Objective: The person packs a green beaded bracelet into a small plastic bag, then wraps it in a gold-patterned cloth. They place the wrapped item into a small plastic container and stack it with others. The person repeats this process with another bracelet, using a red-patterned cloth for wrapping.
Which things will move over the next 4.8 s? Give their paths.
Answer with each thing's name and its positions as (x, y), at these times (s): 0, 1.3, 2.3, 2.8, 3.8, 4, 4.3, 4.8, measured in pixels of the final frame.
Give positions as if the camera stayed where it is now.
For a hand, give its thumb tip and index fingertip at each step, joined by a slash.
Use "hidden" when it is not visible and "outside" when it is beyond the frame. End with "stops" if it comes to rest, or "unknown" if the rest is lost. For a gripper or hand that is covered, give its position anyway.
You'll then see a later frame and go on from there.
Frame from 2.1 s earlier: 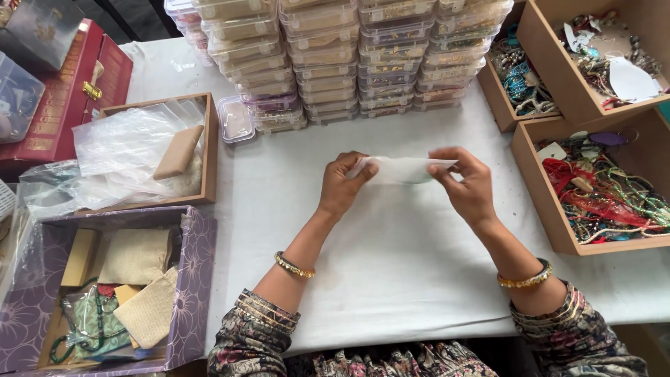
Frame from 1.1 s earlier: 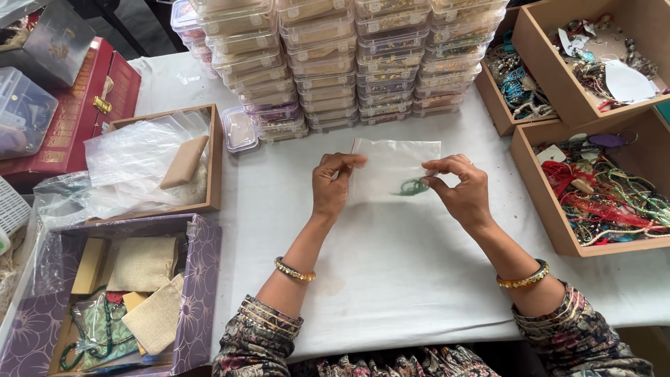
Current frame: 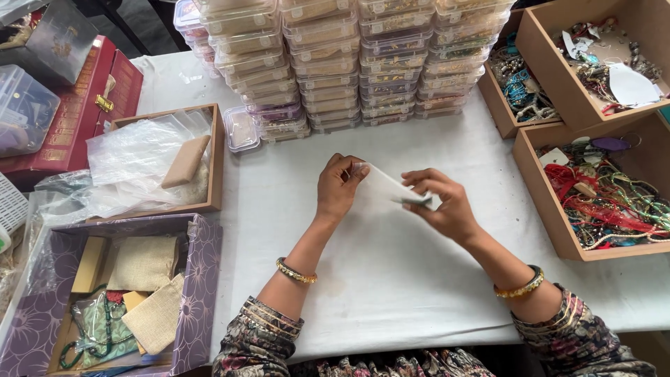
small plastic bag with green bracelet: (396, 186) (408, 197) (406, 192) (378, 206) (399, 161) (398, 162) (389, 168) (383, 177)
left hand: (368, 167)/(364, 171) (392, 210)/(405, 156) (405, 188)/(404, 181) (321, 166)/(307, 148) (8, 284)/outside (4, 279)/outside outside outside
right hand: (404, 203)/(408, 198) (404, 203)/(408, 170) (405, 199)/(408, 187) (385, 207)/(376, 194) (403, 156)/(405, 160) (401, 157)/(405, 159) (394, 162)/(396, 158) (387, 169)/(385, 165)

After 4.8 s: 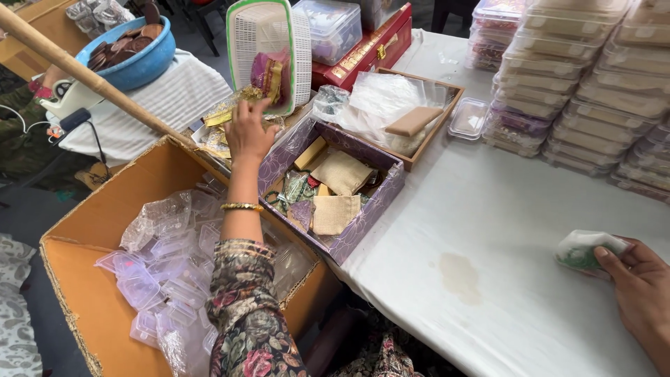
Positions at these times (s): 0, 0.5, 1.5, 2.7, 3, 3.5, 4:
small plastic bag with green bracelet: (588, 251) (613, 249) outside (569, 264) (574, 269) hidden hidden
gold-patterned cloth pouch: hidden (465, 117) (566, 225) (565, 216) (559, 213) (548, 219) (562, 225)
left hand: (273, 121)/(264, 108) (449, 87)/(451, 49) (546, 265)/(560, 265) (557, 244)/(573, 238) (565, 254)/(592, 247) (564, 296)/(571, 267) (573, 252)/(580, 244)
right hand: (603, 248)/(600, 243) (632, 253)/(632, 242) outside (581, 278)/(585, 283) (586, 270)/(591, 273) (586, 274)/(590, 272) (577, 276)/(608, 260)

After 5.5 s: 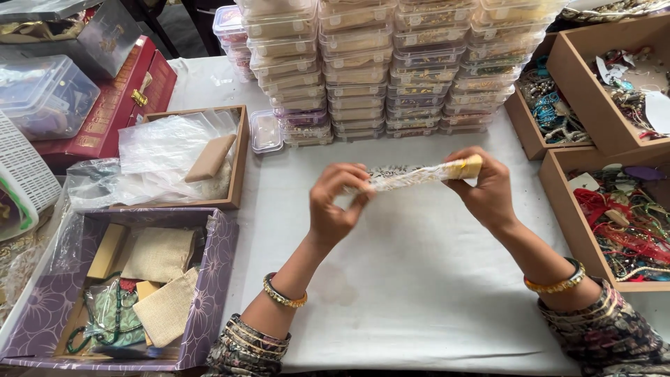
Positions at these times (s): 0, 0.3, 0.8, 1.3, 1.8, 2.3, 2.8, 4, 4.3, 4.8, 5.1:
gold-patterned cloth pouch: (419, 175) (414, 203) (405, 202) (404, 197) (409, 209) (406, 231) (408, 232) (404, 240) (402, 226) (403, 211) (406, 213)
left hand: (370, 182)/(362, 181) (386, 239)/(403, 220) (365, 223)/(368, 221) (371, 208)/(356, 216) (372, 221)/(387, 212) (388, 247)/(410, 217) (388, 247)/(405, 216) (393, 247)/(385, 236) (406, 234)/(396, 189) (398, 211)/(398, 201) (407, 220)/(405, 205)
right hand: (441, 178)/(446, 164) (455, 205)/(442, 194) (436, 213)/(433, 199) (429, 194)/(443, 175) (436, 186)/(447, 177) (416, 205)/(411, 196) (422, 208)/(417, 186) (412, 239)/(403, 201) (410, 226)/(407, 216) (409, 222)/(407, 179) (403, 228)/(401, 192)

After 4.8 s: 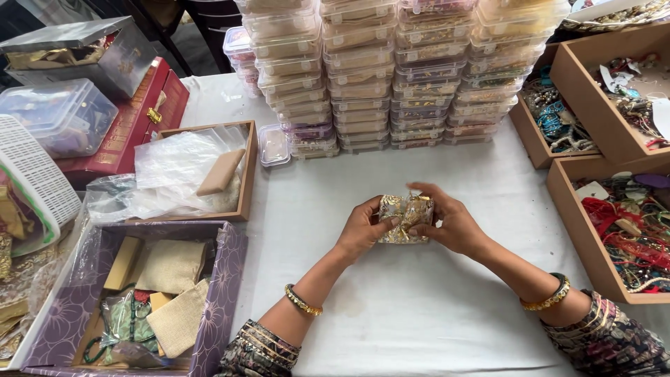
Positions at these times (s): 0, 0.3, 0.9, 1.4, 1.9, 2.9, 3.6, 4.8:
gold-patterned cloth pouch: (405, 219) (408, 222) (409, 227) (403, 222) (411, 232) (404, 250) (411, 239) (400, 248)
left hand: (399, 220)/(400, 209) (408, 229)/(407, 213) (408, 234)/(402, 210) (403, 236)/(401, 201) (383, 205)/(402, 208) (290, 239)/(287, 203) outside/(178, 358) outside
right hand: (410, 230)/(408, 188) (405, 236)/(402, 201) (414, 227)/(407, 225) (406, 228)/(404, 216) (410, 232)/(414, 225) (403, 246)/(399, 235) (411, 234)/(409, 224) (401, 245)/(397, 234)

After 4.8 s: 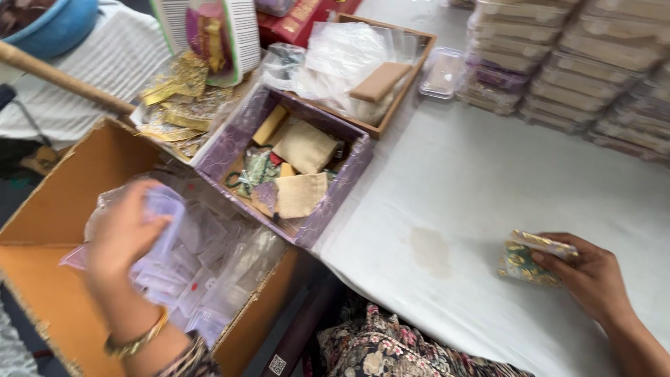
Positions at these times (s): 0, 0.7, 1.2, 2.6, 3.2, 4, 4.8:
gold-patterned cloth pouch: (534, 258) (630, 240) outside (540, 245) (544, 242) (551, 247) (560, 252)
small clear plastic container: (160, 222) (545, 232) (554, 223) (552, 236) (551, 237) (559, 243) (563, 248)
left hand: (168, 220)/(154, 187) (585, 220)/(588, 163) (519, 194)/(551, 203) (542, 228)/(544, 220) (540, 222)/(546, 204) (527, 219)/(559, 220) (526, 267)/(548, 243)
right hand: (538, 256)/(538, 241) (643, 237)/(654, 228) outside (554, 236)/(563, 226) (562, 244)/(572, 241) (574, 263)/(580, 259) (574, 282)/(574, 239)

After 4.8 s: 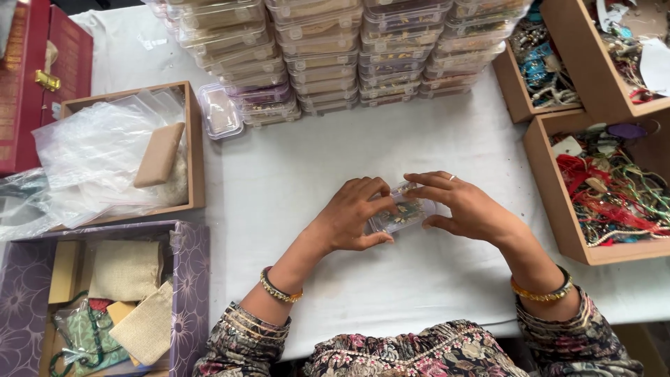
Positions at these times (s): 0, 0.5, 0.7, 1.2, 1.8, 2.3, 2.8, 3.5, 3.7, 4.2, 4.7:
small clear plastic container: (402, 210) (398, 212) (344, 187) (215, 111) (218, 111) (207, 103) stops
beige jute pouch: (126, 270) (126, 270) (126, 270) (126, 270) (126, 270) (126, 270) (126, 270) (128, 256) (119, 267) (60, 297) (54, 299)
beige jute pouch: (144, 326) (144, 326) (144, 326) (144, 326) (144, 326) (144, 326) (144, 326) (144, 326) (144, 326) (112, 329) (89, 353)
left hand: (390, 242)/(391, 212) (382, 247)/(405, 197) (332, 213)/(343, 182) (244, 136)/(214, 116) (238, 155)/(218, 113) outside (64, 369)/(39, 300) (164, 278)/(129, 249) (113, 281)/(110, 255) (51, 313)/(20, 299) (72, 330)/(78, 308)
right hand: (426, 227)/(405, 196) (423, 228)/(404, 186) (417, 227)/(404, 168) (411, 222)/(401, 183) (410, 216)/(402, 187) (399, 211)/(391, 186) (339, 232)/(318, 204) (327, 230)/(299, 203) (323, 232)/(297, 204) (324, 231)/(300, 205) (328, 228)/(302, 202)

